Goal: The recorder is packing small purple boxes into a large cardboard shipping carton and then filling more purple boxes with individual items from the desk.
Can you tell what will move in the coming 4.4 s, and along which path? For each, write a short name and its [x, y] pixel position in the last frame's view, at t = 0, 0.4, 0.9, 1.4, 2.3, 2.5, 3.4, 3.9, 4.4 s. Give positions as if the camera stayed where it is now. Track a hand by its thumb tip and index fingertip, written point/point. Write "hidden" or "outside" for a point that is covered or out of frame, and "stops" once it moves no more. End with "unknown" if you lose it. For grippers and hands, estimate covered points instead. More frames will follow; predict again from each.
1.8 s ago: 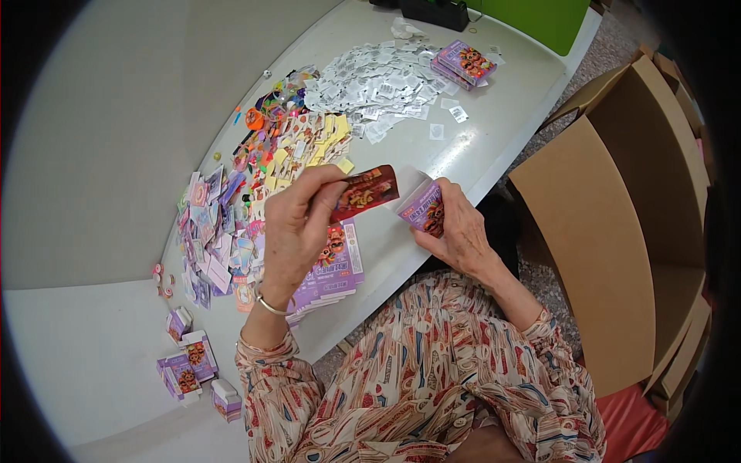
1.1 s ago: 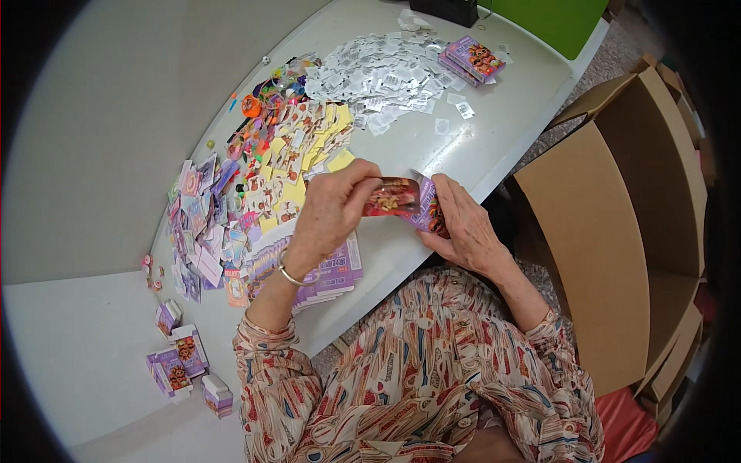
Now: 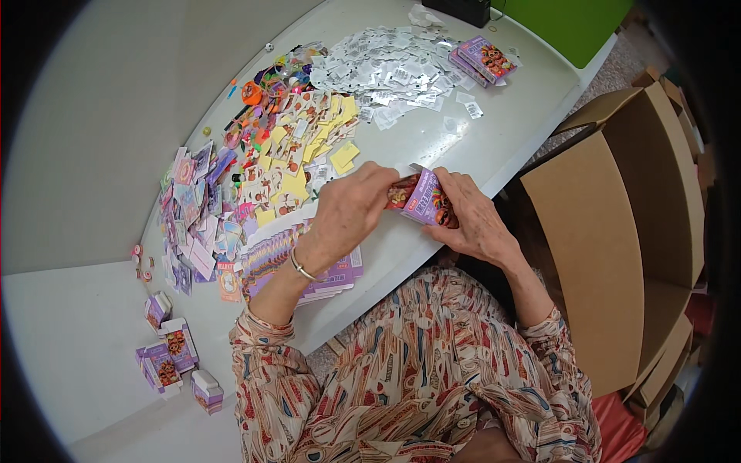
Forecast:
red picture card: [402, 192] [395, 178] [395, 173] [391, 179] [403, 174] [403, 179] [428, 169] hidden hidden
left hand: [383, 188]/[392, 176] [394, 175]/[393, 164] [382, 168]/[382, 162] [378, 171]/[380, 162] [395, 177]/[398, 163] [404, 183]/[410, 172] [404, 209]/[396, 179] [421, 210]/[415, 189] [433, 209]/[427, 184]
right hand: [435, 229]/[440, 167] [431, 226]/[440, 166] [431, 224]/[442, 166] [433, 226]/[447, 164] [428, 225]/[443, 168] [424, 226]/[437, 170] [422, 214]/[445, 152] [426, 226]/[441, 169] [429, 223]/[448, 161]

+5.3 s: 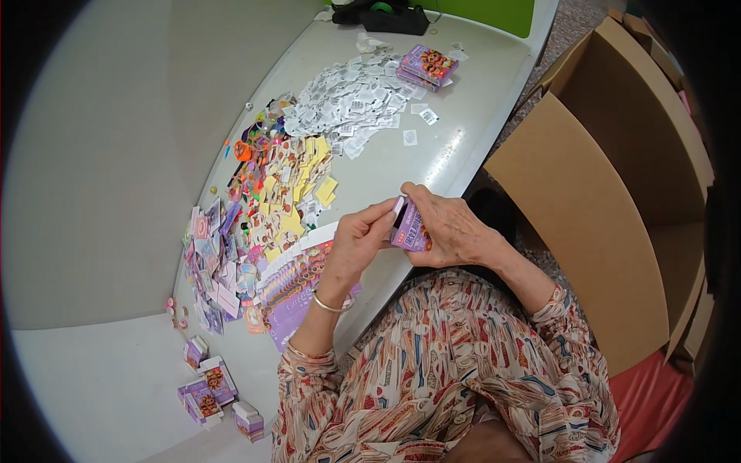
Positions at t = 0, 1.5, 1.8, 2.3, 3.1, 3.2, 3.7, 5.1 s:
small purple box: [410, 227] [404, 228] [415, 73] [411, 64] [428, 63] stops
small purple box: [322, 273] [322, 273] [322, 273] [322, 273] [342, 234] [342, 233] [374, 242] [393, 254]
left hand: [395, 216]/[400, 199] [392, 232]/[386, 209] [378, 257]/[367, 230] [343, 267]/[312, 235] [317, 202]/[313, 195] [323, 209]/[316, 199] [361, 241]/[360, 220] [366, 237]/[369, 226]
right hand: [416, 244]/[407, 187] [398, 243]/[400, 195] [407, 93]/[430, 45] [407, 69]/[419, 30] [344, 262]/[360, 196] [349, 257]/[367, 192] [373, 257]/[376, 221] [389, 269]/[389, 238]

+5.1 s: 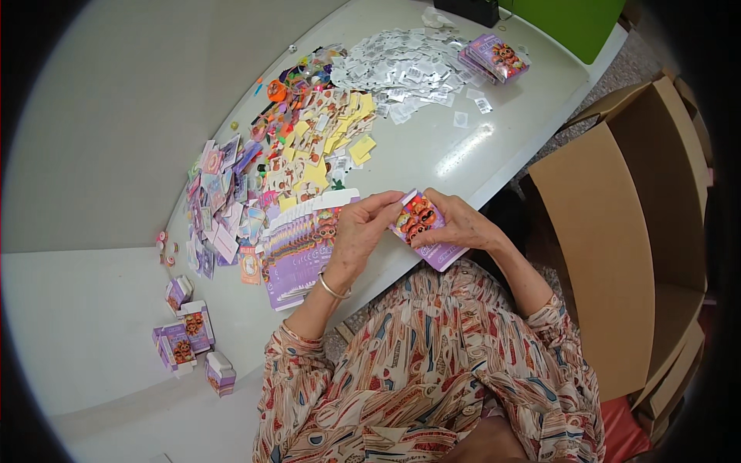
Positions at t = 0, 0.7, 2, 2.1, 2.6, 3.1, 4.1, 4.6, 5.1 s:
small purple box: [426, 229] [436, 233] [446, 167] [440, 167] [439, 171] [448, 172] [478, 191] [416, 231] [436, 198]
yellow-backed sticker: hidden hidden [368, 129] [367, 130] [405, 150] [412, 154] [405, 143] [423, 157] hidden
left hand: [398, 206]/[402, 195] [401, 218]/[405, 197] [361, 118]/[364, 122] [362, 118]/[365, 123] [399, 137]/[397, 136] [399, 144]/[398, 143] [398, 139]/[396, 142] [418, 151]/[414, 156] [376, 141]/[371, 129]
right hand: [414, 244]/[418, 212] [419, 235]/[423, 204] [440, 197]/[462, 158] [439, 198]/[461, 161] [434, 204]/[460, 169] [442, 203]/[467, 169] [469, 227]/[480, 169] [426, 260]/[420, 200] [430, 237]/[436, 171]

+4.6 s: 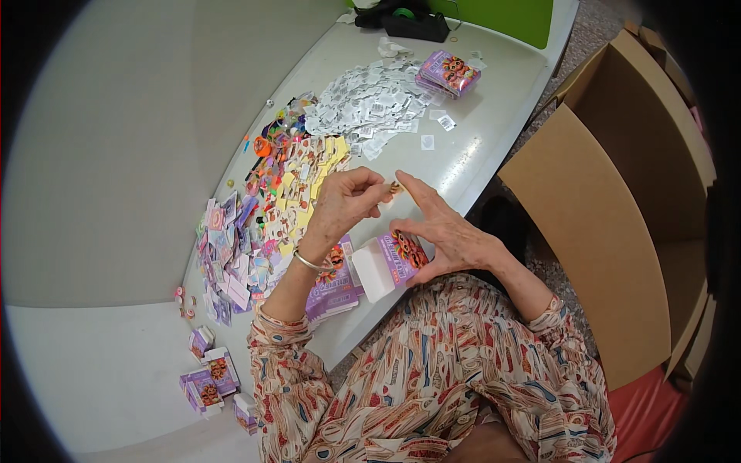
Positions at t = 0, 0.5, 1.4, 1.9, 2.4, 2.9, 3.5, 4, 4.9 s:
small purple box: [395, 258] [408, 225] [436, 195] [464, 204] [480, 208] [440, 194] [398, 193] [395, 196] [386, 206]
left hand: [386, 184]/[385, 189] [350, 181]/[345, 171] [399, 182]/[395, 170] [427, 145]/[421, 136] [445, 125]/[450, 120] [415, 178]/[416, 166] [310, 169]/[311, 161] [277, 179]/[271, 178] [351, 199]/[350, 192]
right hand: [413, 282]/[397, 229] [414, 260]/[409, 198] [437, 223]/[455, 176] [456, 231]/[481, 189] [465, 235]/[495, 196] [436, 220]/[459, 183] [400, 221]/[419, 186] [400, 221]/[416, 187] [387, 231]/[400, 197]

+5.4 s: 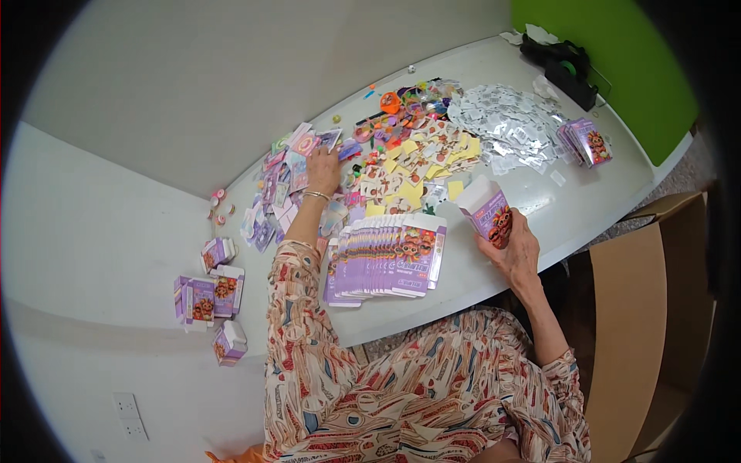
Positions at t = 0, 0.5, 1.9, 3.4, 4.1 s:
small purple box: [492, 216] [487, 214] [502, 228] [516, 230] [519, 229]
pink picture card: hidden [424, 164] [509, 205] hidden hidden
left hand: [334, 160]/[334, 153] [399, 156]/[398, 150] [491, 217]/[499, 203] [504, 220]/[506, 215] [507, 225]/[511, 205]
right hand: [480, 239]/[509, 208] [478, 238]/[509, 207] [482, 249]/[522, 208] [495, 250]/[533, 209] [497, 245]/[529, 203]

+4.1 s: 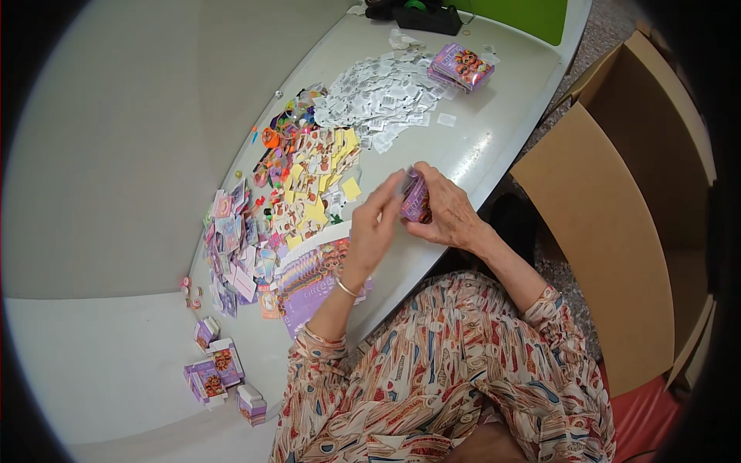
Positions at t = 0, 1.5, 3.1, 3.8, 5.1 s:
small purple box: [416, 198] [434, 133] [450, 54] stops
small purple box: [336, 269] [336, 269] [336, 269] [326, 256] [399, 220]
left hand: [404, 199]/[403, 177] [398, 209]/[377, 179] [256, 223]/[241, 224] [326, 220]/[320, 214] [379, 214]/[375, 191]
right hand: [410, 220]/[418, 166] [431, 155]/[451, 100] [370, 277]/[358, 222] [354, 272]/[358, 210] [394, 235]/[401, 199]

